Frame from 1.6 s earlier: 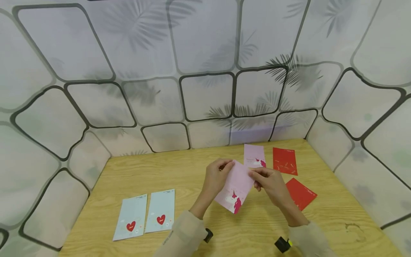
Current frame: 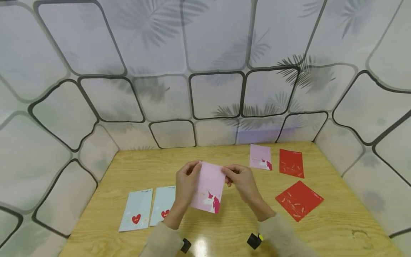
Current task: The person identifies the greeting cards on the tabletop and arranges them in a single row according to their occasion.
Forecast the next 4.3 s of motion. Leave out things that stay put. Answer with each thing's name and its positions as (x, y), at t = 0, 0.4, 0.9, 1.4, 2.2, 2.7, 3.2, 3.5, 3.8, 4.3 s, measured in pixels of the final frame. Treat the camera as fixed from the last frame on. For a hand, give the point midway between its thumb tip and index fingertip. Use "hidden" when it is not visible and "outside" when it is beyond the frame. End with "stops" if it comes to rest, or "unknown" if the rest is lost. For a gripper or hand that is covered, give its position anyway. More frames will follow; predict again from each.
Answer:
pink unicorn greeting card: (208, 187) (202, 192) (197, 195) (197, 199) (197, 202) stops
left hand: (201, 162) (195, 167) (189, 173) (187, 178) (186, 184) (186, 185) stops
right hand: (222, 170) (215, 173) (208, 177) (205, 180) (205, 184) stops

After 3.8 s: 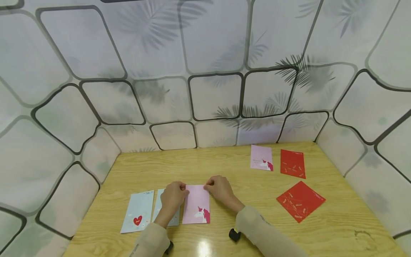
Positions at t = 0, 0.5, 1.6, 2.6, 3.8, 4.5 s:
left hand: (187, 190) (187, 190) (187, 182) (209, 163) (235, 156) (245, 161)
right hand: (205, 187) (205, 187) (209, 179) (247, 164) (267, 157) (266, 163)

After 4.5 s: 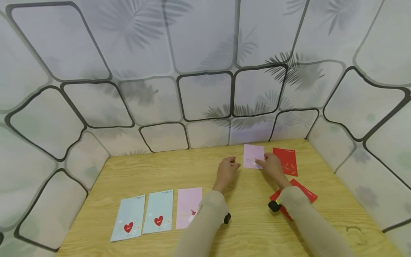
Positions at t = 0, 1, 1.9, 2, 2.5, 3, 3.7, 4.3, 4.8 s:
pink unicorn greeting card: (254, 156) (249, 158) (246, 161) (245, 161) (245, 159) (246, 158) (242, 163) (237, 177) (234, 183)
left hand: (237, 161) (239, 165) (235, 169) (234, 169) (235, 163) (235, 162) (231, 165) (224, 157) (221, 161)
right hand: (258, 161) (255, 163) (253, 161) (253, 161) (253, 161) (254, 158) (251, 165) (246, 176) (244, 174)

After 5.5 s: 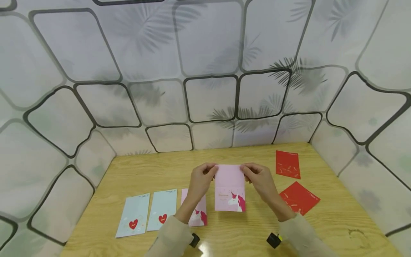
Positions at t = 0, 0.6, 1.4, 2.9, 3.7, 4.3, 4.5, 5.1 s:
pink unicorn greeting card: (230, 188) (224, 195) (224, 201) stops
left hand: (218, 166) (212, 173) (212, 181) (212, 186) (211, 187) (210, 187) (210, 185) (213, 176)
right hand: (240, 168) (232, 174) (231, 181) (230, 186) (229, 186) (229, 186) (230, 185) (244, 179)

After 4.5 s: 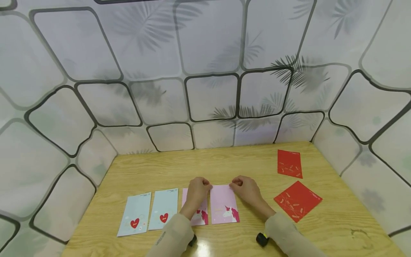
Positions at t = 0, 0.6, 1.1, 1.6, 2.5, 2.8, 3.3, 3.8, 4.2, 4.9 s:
red greeting card with gold pattern: (298, 201) (298, 201) (298, 201) (298, 201) (298, 201) (297, 200) (297, 200) (295, 198) (291, 194) (277, 195)
left hand: (211, 185) (214, 175) (232, 173) (254, 176) (272, 190) (274, 192) (276, 197) (275, 197) (275, 188) (274, 172)
right hand: (231, 184) (245, 179) (271, 176) (296, 177) (317, 193) (316, 195) (315, 197) (311, 193) (306, 186) (291, 182)

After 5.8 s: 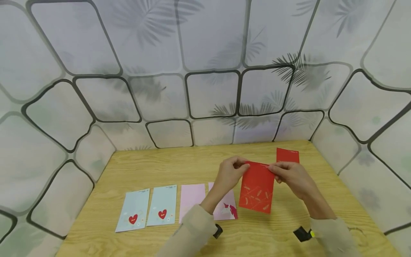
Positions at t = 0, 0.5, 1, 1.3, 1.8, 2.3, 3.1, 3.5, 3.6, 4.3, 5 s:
red greeting card with gold pattern: (258, 187) (252, 184) (251, 186) (252, 189) (253, 193) (254, 195) (253, 197) stops
left hand: (249, 164) (242, 163) (239, 167) (240, 170) (240, 174) (241, 177) (241, 181) (240, 182) stops
right hand: (268, 169) (262, 164) (258, 165) (258, 168) (258, 172) (258, 174) (256, 179) (256, 181) stops

